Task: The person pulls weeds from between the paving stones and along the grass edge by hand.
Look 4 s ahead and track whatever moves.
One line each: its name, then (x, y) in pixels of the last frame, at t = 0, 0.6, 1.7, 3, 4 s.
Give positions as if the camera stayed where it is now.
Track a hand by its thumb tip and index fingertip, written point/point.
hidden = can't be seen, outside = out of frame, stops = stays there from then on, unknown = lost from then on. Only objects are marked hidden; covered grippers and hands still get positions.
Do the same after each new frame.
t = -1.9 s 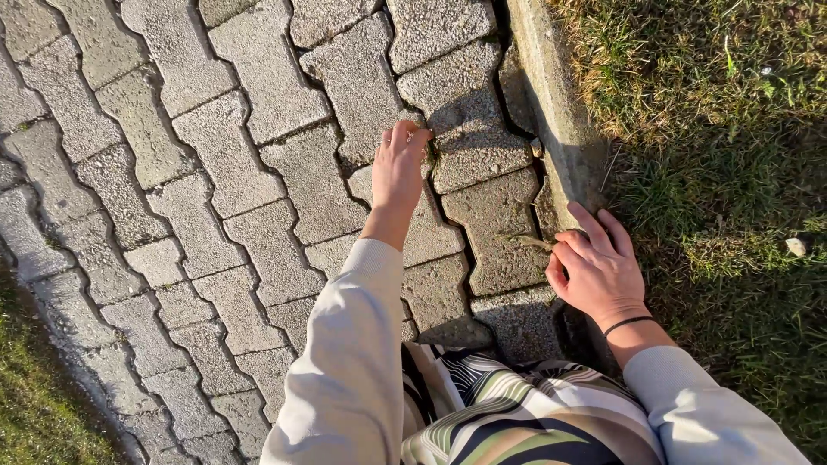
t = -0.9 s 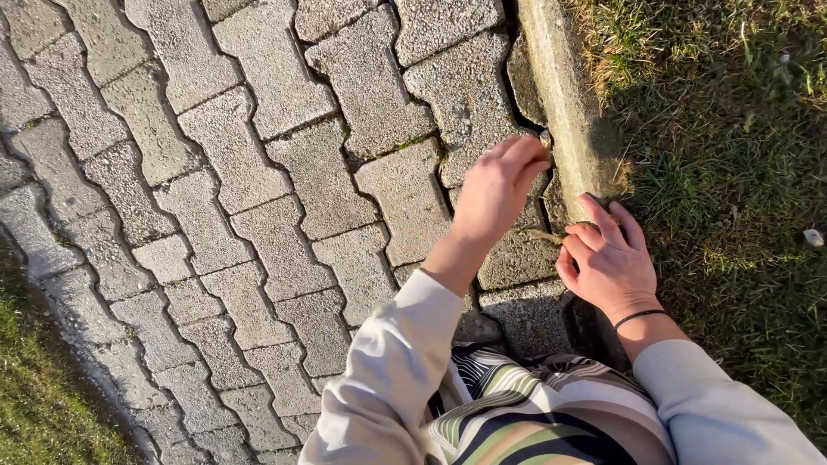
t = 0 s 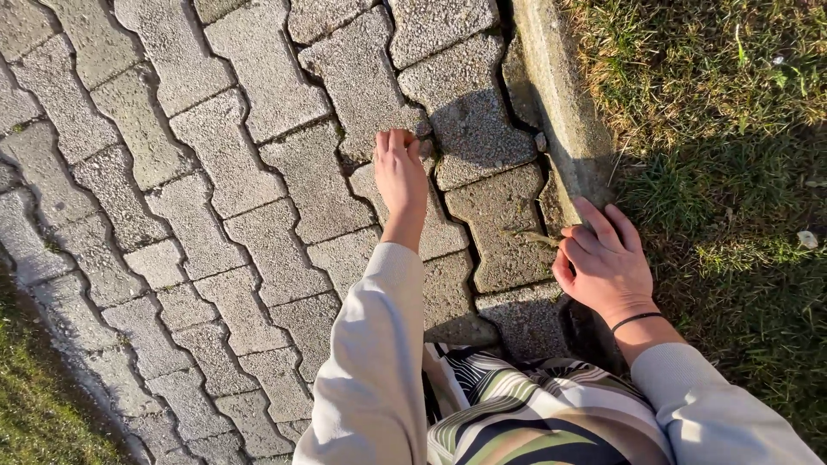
left hand: (413, 143)/(410, 144) (422, 152)/(427, 154) (433, 177)/(430, 179) (431, 153)/(431, 149) (437, 154)/(431, 151)

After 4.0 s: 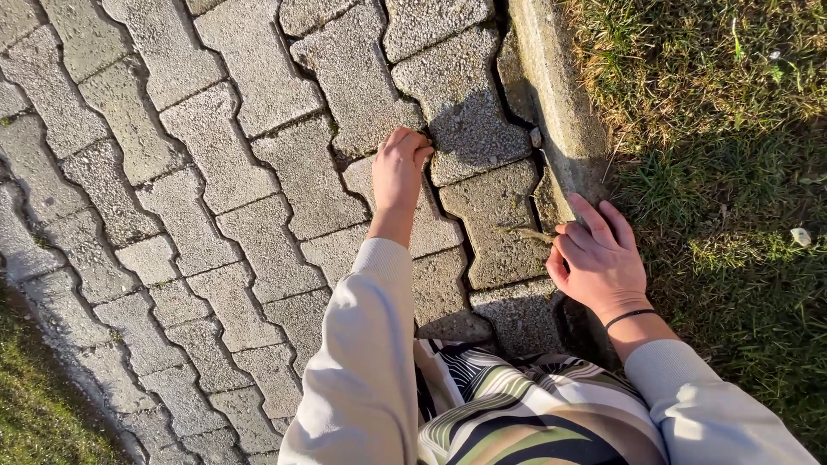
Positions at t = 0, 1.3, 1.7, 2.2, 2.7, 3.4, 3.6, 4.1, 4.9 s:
left hand: (431, 148)/(425, 145) (480, 136)/(452, 134) (442, 142)/(425, 143) (432, 145)/(425, 149) (508, 127)/(519, 110) (436, 128)/(425, 131) (435, 129)/(427, 132) (430, 144)/(424, 145) (421, 132)/(425, 125)

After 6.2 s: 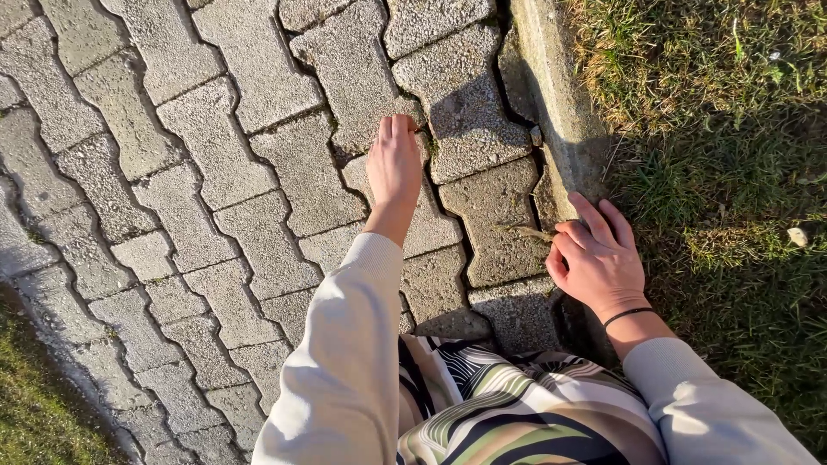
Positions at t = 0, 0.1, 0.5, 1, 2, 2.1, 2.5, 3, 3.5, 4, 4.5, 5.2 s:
left hand: (405, 136)/(409, 130) (407, 138)/(409, 138) (414, 137)/(418, 136) (423, 142)/(426, 133) (397, 137)/(391, 145) (397, 136)/(396, 146) (403, 137)/(397, 151) (409, 138)/(400, 153) (407, 139)/(404, 154) (392, 127)/(394, 147) (413, 130)/(401, 146) (399, 133)/(398, 152)

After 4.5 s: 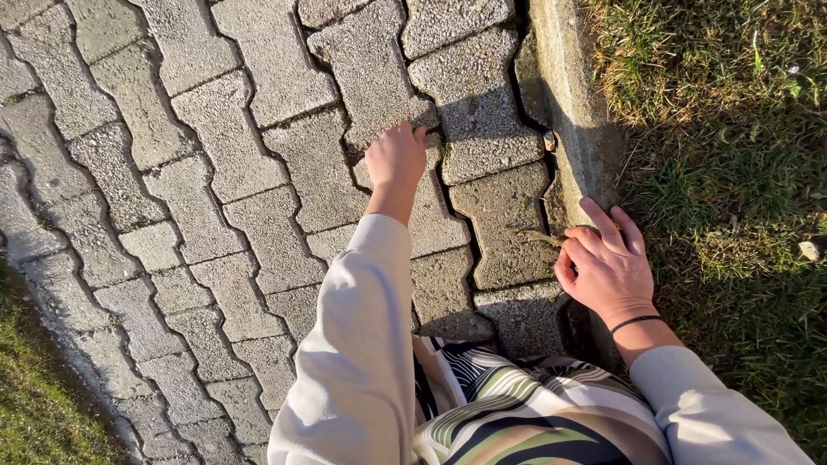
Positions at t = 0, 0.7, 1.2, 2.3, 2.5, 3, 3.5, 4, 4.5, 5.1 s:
left hand: (423, 132)/(410, 147) (409, 134)/(407, 152) (402, 136)/(404, 155) (770, 191)/(773, 176) (538, 231)/(528, 262) (241, 304)/(250, 282) (206, 307)/(249, 316) (266, 254)/(215, 236) (286, 271)/(220, 234) (262, 284)/(208, 243)
right hand: (565, 251)/(571, 253) (562, 250)/(568, 252) (564, 248)/(569, 252) (561, 260)/(565, 251) (566, 257)/(571, 256) (561, 254)/(571, 257) (562, 252)/(568, 252) (584, 247)/(585, 238) unknown

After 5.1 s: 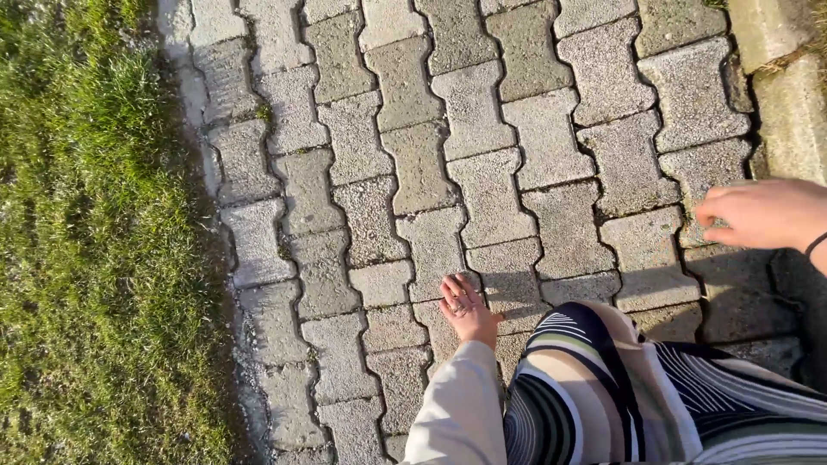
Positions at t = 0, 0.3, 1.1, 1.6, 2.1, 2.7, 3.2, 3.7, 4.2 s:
left hand: (506, 318)/(456, 278) (485, 312)/(456, 274) (399, 349)/(385, 322) (398, 352)/(378, 324) (439, 234)/(435, 225) (503, 238)/(496, 236) (504, 242)/(494, 242) (500, 245)/(489, 246) (492, 245)/(484, 246)
right hand: (702, 232)/(707, 232) (724, 167)/(741, 166) (601, 200)/(605, 186) (600, 196)/(599, 188) (604, 198)/(608, 197) (605, 194)/(604, 194) (603, 193)/(602, 186) (599, 192)/(603, 195) (597, 192)/(604, 194)

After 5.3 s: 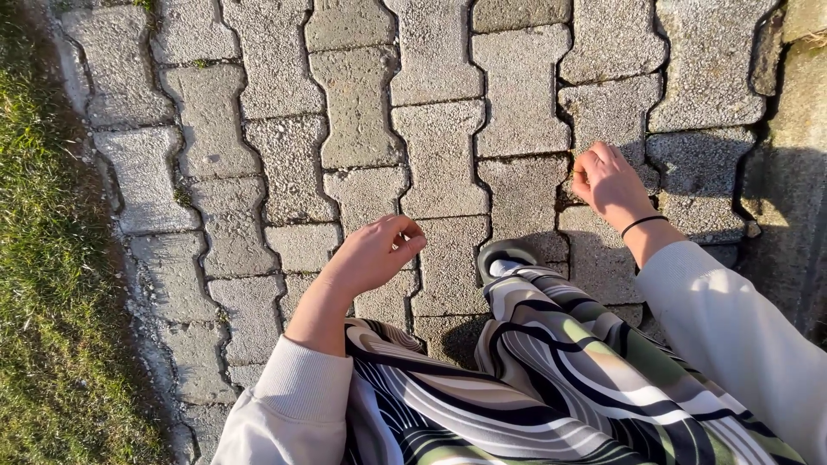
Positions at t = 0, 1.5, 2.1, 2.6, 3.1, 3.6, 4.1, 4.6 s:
left hand: (423, 240)/(415, 241) (429, 248)/(422, 245) (439, 253)/(432, 250) (312, 250)/(324, 235) (312, 362)/(279, 350) (319, 366)/(281, 347) (227, 364)/(237, 360) (121, 260)/(154, 265)
right hand: (584, 178)/(589, 180) (581, 183)/(587, 196) outside unknown

